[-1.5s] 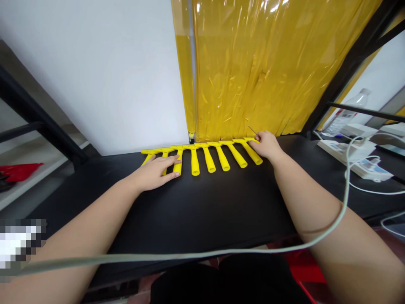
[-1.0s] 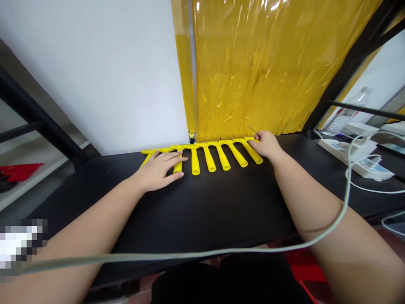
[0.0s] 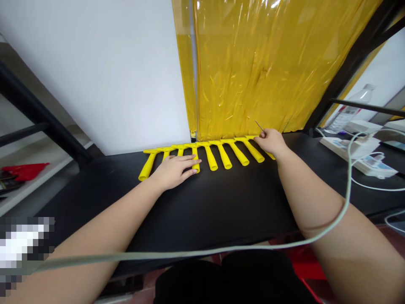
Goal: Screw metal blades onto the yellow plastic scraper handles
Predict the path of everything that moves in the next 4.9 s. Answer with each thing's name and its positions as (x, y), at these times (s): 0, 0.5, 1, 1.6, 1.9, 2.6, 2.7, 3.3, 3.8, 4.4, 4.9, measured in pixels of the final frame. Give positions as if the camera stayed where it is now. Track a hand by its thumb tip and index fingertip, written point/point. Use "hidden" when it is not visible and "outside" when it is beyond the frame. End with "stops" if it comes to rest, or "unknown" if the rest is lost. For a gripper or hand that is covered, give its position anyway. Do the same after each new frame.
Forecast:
small screwdriver with dark red handle: (263, 131) (270, 135) (266, 137) hidden hidden hidden hidden hidden hidden hidden (277, 129)
yellow plastic scraper handle: (180, 153) (180, 152) (179, 152) (177, 162) stops
yellow plastic scraper handle: (166, 155) (166, 155) (166, 155) hidden hidden (160, 162) (160, 162) (158, 163) (160, 163) (161, 164) (163, 161)
left hand: (197, 170)/(201, 161) (191, 167)/(193, 157) (190, 170)/(189, 159) (179, 159)/(180, 152) (173, 157)/(172, 151) (163, 160)/(163, 153) (163, 159)/(163, 153) (148, 160)/(152, 156) (155, 159)/(156, 154) (162, 159)/(162, 154) (162, 158)/(161, 153)
right hand: (256, 139)/(262, 139) (265, 144)/(268, 143) (263, 148)/(266, 146) (250, 148)/(256, 146) (249, 149)/(256, 147) (249, 148)/(255, 147) (250, 148)/(255, 147) (250, 148)/(256, 147) (249, 148)/(256, 147) (249, 148)/(256, 147) (266, 134)/(273, 135)

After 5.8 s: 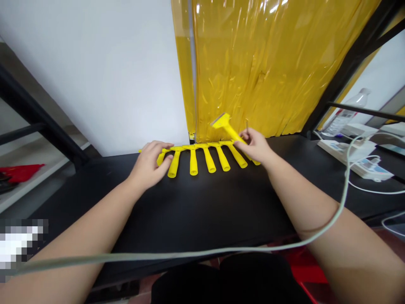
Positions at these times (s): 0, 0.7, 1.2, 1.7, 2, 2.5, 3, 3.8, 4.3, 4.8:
small screwdriver with dark red handle: (247, 133) (220, 143) (234, 142) (214, 165) (215, 165) (214, 165) (213, 167) (214, 168) stops
yellow scraper with metal blade: (232, 132) (183, 166) (203, 192) (204, 195) stops
left hand: (171, 156)/(174, 148) (187, 159)/(194, 158) (204, 199)/(200, 195) (204, 197)/(205, 195) (205, 198)/(203, 196) stops
right hand: (236, 142)/(248, 140) (220, 150)/(222, 149) (237, 132)/(242, 122) (212, 163)/(220, 152) (213, 161)/(221, 152) (210, 164)/(220, 154) (211, 159)/(217, 155) (212, 144)/(214, 157) (211, 144)/(213, 158) (210, 146)/(211, 158)

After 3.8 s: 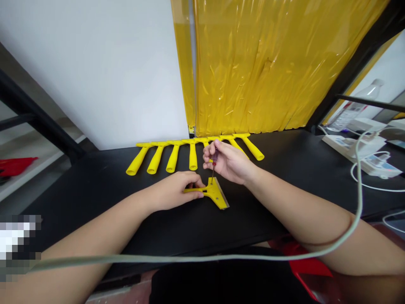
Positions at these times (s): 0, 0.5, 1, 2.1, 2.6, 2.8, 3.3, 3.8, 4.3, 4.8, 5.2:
small screwdriver with dark red handle: (214, 163) (215, 162) (216, 164) (214, 164) (215, 163) (217, 165) (216, 165) (220, 164) (220, 178) stops
right hand: (212, 138)/(214, 151) (210, 137)/(213, 152) (210, 140)/(211, 153) (211, 143)/(213, 152) (211, 142)/(215, 150) (213, 138)/(212, 152) (212, 140)/(212, 151) (218, 132)/(217, 152) (214, 157)/(224, 167) (220, 186)/(222, 178) (216, 186)/(217, 177)

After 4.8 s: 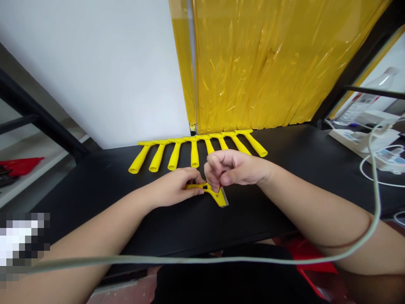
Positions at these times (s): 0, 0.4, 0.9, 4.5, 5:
right hand: (221, 184)/(224, 175) (217, 184)/(218, 174) (216, 176)/(217, 172) (215, 162)/(216, 173) (217, 159)/(221, 170)

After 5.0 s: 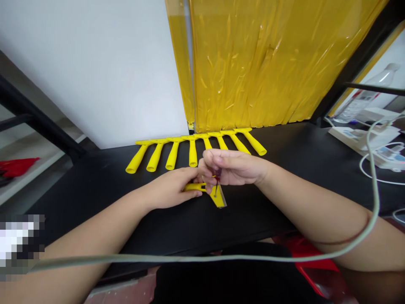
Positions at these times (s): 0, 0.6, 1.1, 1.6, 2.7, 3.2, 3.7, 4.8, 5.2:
small screwdriver with dark red handle: (218, 178) (215, 178) (220, 157) (213, 162) (220, 156) (217, 175) (216, 178) (217, 174) (216, 172)
right hand: (214, 158)/(219, 169) (211, 158)/(214, 165) (220, 124)/(218, 141) (210, 136)/(218, 146) (222, 123)/(222, 140) (213, 153)/(217, 163) (214, 162)/(215, 167) (212, 146)/(219, 164) (213, 147)/(217, 157)

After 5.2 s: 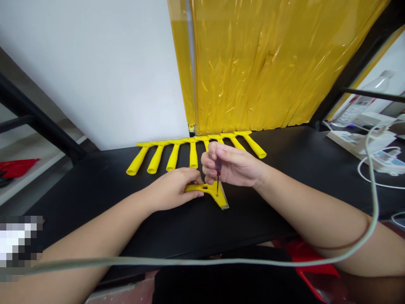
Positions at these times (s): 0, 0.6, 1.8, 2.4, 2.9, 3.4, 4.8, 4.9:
small screwdriver with dark red handle: (218, 175) (224, 161) (218, 162) (216, 163) (222, 158) (219, 160) stops
right hand: (215, 150)/(219, 160) (230, 122)/(225, 144) (214, 138)/(221, 149) (214, 142)/(216, 152) (226, 122)/(220, 142) (219, 129)/(218, 146) (214, 134)/(216, 156) (215, 133)/(216, 155)

